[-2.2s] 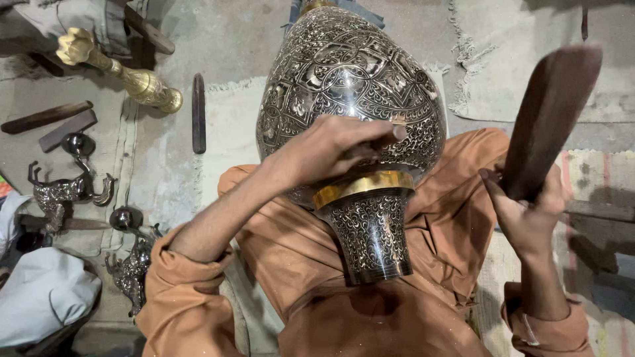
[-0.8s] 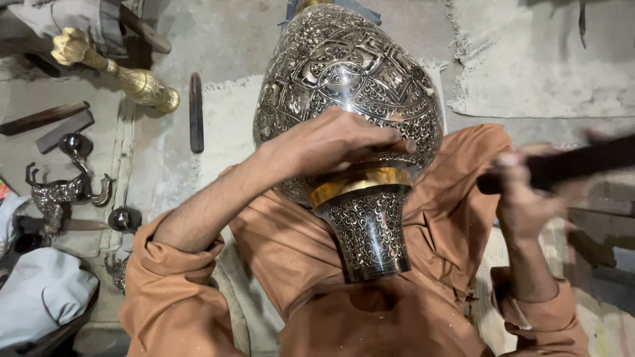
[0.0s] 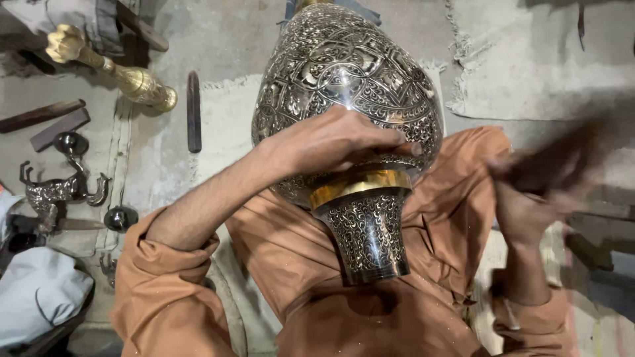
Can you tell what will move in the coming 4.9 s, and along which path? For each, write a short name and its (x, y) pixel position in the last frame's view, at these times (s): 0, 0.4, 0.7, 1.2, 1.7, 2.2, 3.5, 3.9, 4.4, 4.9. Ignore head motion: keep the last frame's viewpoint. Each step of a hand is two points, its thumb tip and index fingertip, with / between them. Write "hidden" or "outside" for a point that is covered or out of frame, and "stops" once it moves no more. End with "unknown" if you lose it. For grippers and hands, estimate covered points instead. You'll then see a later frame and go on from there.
long dark wooden mallet stick: (564, 157) (567, 157) (500, 169) (554, 163) (545, 124) (509, 129) (467, 132) (476, 144) (520, 153) (508, 156)
small chisel with reddish handle: (402, 149) (401, 150) (402, 152) (402, 153) (381, 141) (390, 150) (377, 144) (383, 146) (406, 147) (406, 143)
left hand: (376, 146)/(417, 142) (370, 145)/(416, 142) (375, 149)/(409, 148) (370, 146)/(414, 144) (374, 156)/(392, 129) (378, 159)/(398, 138) (363, 159)/(385, 135) (374, 158)/(388, 143) (384, 154)/(419, 146) (389, 149)/(425, 140)
right hand: (489, 160)/(505, 163) (493, 173)/(519, 155) (478, 170)/(489, 172) (482, 172)/(516, 151) (519, 167)/(573, 145) (524, 158)/(557, 125) (494, 150)/(515, 101) (500, 166)/(530, 131) (496, 188)/(538, 170) (491, 167)/(550, 145)

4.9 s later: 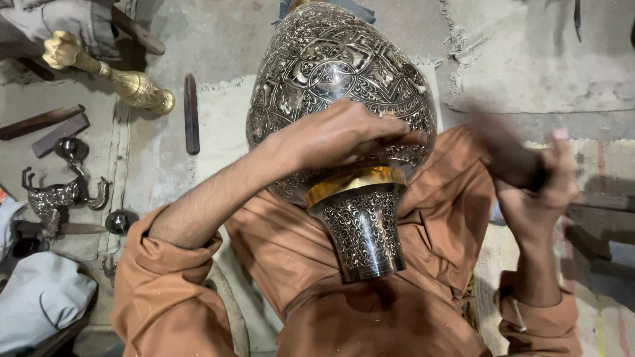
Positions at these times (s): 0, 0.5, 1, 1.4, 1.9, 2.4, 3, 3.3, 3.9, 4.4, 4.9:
long dark wooden mallet stick: (506, 149) (567, 145) (571, 164) (564, 159) (567, 169) (486, 162) (492, 160) (495, 162) (556, 166) (518, 147) (553, 160)
small chisel with reddish handle: (403, 139) (404, 141) (405, 142) (403, 141) (409, 143) (411, 147) (414, 149) (414, 149) (413, 150) (410, 134) (409, 138)
left hand: (386, 145)/(421, 135) (373, 135)/(423, 133) (380, 138)/(417, 136) (377, 134)/(421, 132) (386, 136)/(417, 134) (393, 143)/(405, 147) (395, 148)/(405, 152) (400, 148)/(397, 152) (390, 138)/(416, 145) (382, 125)/(423, 127) (381, 128)/(420, 128)
right hand: (490, 161)/(548, 136) (493, 160)/(508, 151) (521, 153)/(561, 145) (496, 161)/(533, 149) (512, 159)/(537, 155) (478, 169)/(507, 155) (483, 169)/(510, 163) (468, 168)/(504, 155) (482, 171)/(526, 152) (487, 165)/(518, 159) (484, 165)/(527, 144)

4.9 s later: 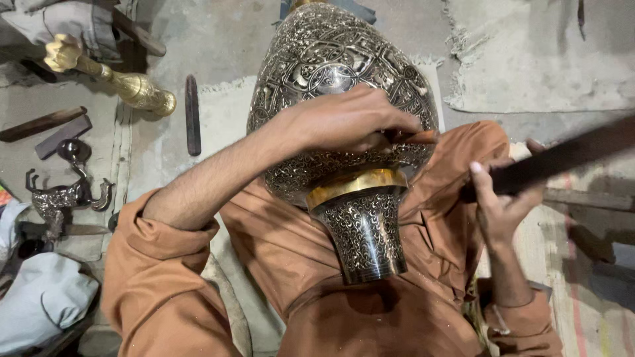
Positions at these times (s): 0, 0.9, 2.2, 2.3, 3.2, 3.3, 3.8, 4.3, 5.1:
long dark wooden mallet stick: (556, 159) (495, 109) (459, 101) (562, 62) (564, 84) (483, 107) (578, 117) (466, 117) (550, 117)
small chisel with reddish handle: (411, 138) (391, 113) (381, 114) (386, 109) (396, 116) (394, 118) (400, 119) (401, 123) (403, 127)
left hand: (382, 128)/(422, 127) (381, 124)/(411, 102) (371, 120)/(390, 104) (381, 123)/(406, 100) (381, 142)/(413, 108) (382, 142)/(410, 114) (386, 139)/(423, 110) (385, 138)/(419, 120) (381, 147)/(419, 124)
right hand: (486, 164)/(529, 143) (529, 146)/(545, 102) (504, 121)/(507, 81) (491, 119)/(530, 90) (489, 137)/(517, 110) (475, 146)/(513, 102) (527, 128)/(580, 92) (502, 144)/(515, 122) (481, 137)/(491, 135)

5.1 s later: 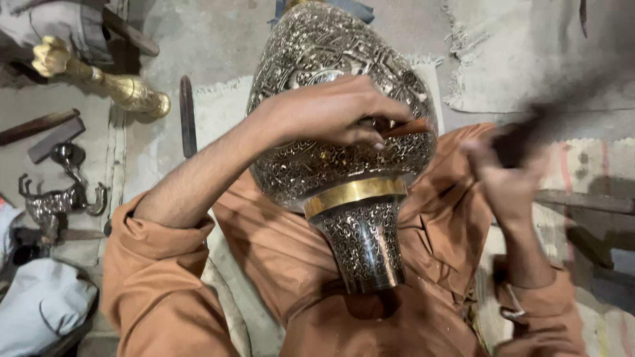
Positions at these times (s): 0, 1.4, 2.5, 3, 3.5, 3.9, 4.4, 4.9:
long dark wooden mallet stick: (551, 117) (497, 75) (481, 76) (535, 75) (478, 106) (470, 111) (463, 138) (490, 122)
small chisel with reddish handle: (402, 129) (371, 121) (374, 123) (176, 92) hidden hidden hidden (214, 115)
left hand: (380, 149)/(418, 126) (365, 138)/(383, 105) (362, 143)/(378, 114) (183, 84)/(177, 70) (274, 106)/(286, 109) (290, 101)/(307, 102) (274, 107)/(292, 105) (227, 110)/(216, 98)
right hand: (480, 137)/(490, 136) (562, 106)/(580, 81) (475, 125)/(499, 59) (486, 121)/(513, 90) (437, 133)/(449, 104) (431, 131)/(435, 113) (435, 149)/(435, 137) (457, 162)/(468, 151)

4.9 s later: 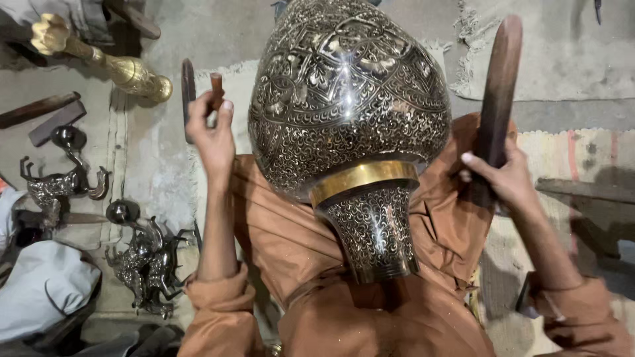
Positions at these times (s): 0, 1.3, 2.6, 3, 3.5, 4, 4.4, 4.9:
long dark wooden mallet stick: (496, 111) (476, 150) (435, 151) (398, 192) (411, 171) (388, 184) (399, 182) (412, 159)
left hand: (228, 94)/(218, 82) (361, 155)/(353, 163) (360, 162)/(361, 151) (365, 161)/(365, 149) (369, 159)/(365, 146) (367, 162)/(370, 146) (361, 167)/(370, 150) (371, 165)/(372, 148)
right hand: (461, 152)/(472, 141) (548, 159)/(548, 144) (534, 151)/(501, 128) (471, 138)/(498, 101) (503, 168)/(474, 143) (496, 141)/(495, 106) (526, 142)/(514, 102) (485, 140)/(445, 109)

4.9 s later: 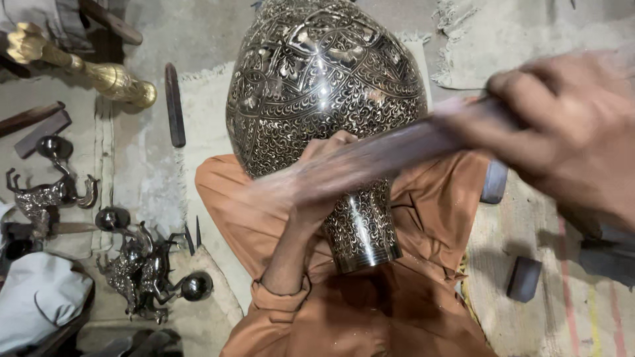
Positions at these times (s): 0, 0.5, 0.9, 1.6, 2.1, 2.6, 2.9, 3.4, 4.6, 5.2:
long dark wooden mallet stick: (397, 149) (377, 166) (423, 150) (448, 80) (359, 156) (398, 143) (393, 143) (387, 153) (408, 133) (345, 187)
left hand: (360, 159)/(360, 142) (359, 157)/(360, 140) (358, 164)/(362, 146) (346, 137)/(333, 131) (348, 155)/(344, 148) (346, 155)/(344, 144) (351, 150)/(347, 142) (352, 155)/(352, 143) (359, 159)/(352, 139) (374, 187)/(377, 167)
right hand: (467, 126)/(426, 97) (470, 131)/(451, 105) (485, 133)/(462, 119) (534, 91)/(506, 56) (483, 105)/(456, 78) (477, 123)/(426, 103) (467, 121)/(436, 101) (447, 127)/(400, 107) (460, 115)/(413, 102) (458, 128)/(437, 91)

